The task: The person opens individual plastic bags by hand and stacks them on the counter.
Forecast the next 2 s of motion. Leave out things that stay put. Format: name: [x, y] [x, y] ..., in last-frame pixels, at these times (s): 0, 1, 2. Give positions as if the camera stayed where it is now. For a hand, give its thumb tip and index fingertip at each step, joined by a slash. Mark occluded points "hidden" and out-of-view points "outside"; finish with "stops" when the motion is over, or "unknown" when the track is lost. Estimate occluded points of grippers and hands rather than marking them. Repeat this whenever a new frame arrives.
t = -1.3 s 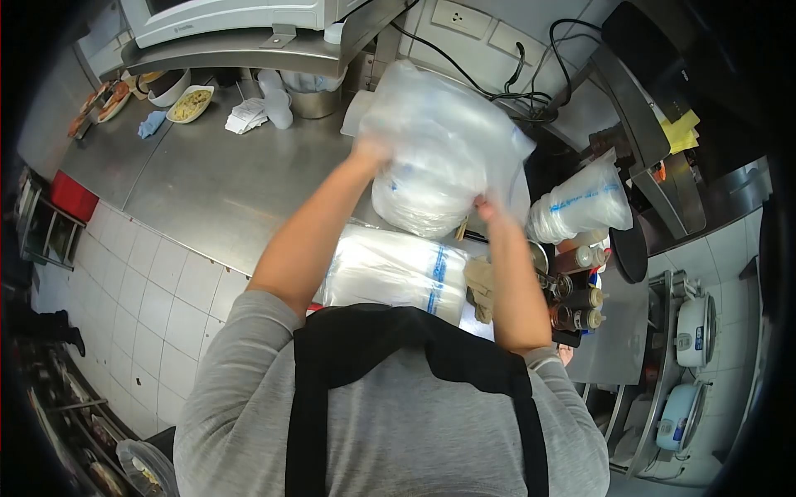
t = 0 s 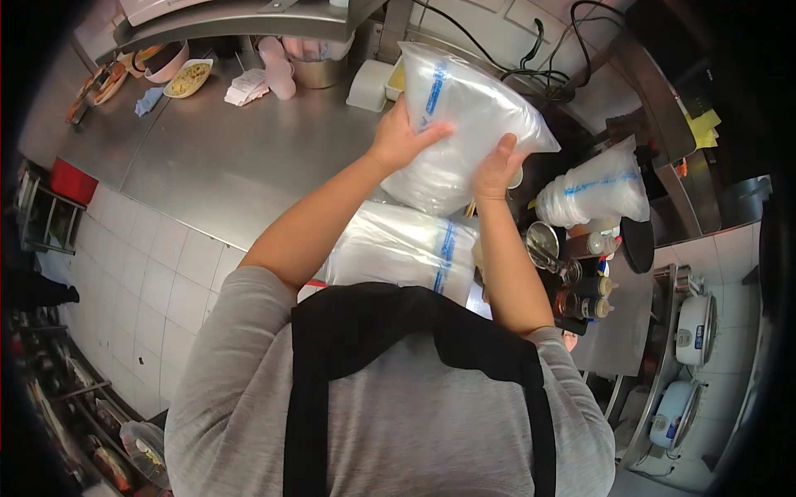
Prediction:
left hand: [450, 134]/[420, 96] [397, 268]/[407, 265] [395, 296]/[416, 277]
right hand: [510, 134]/[529, 116] [451, 275]/[454, 250] [433, 300]/[435, 260]

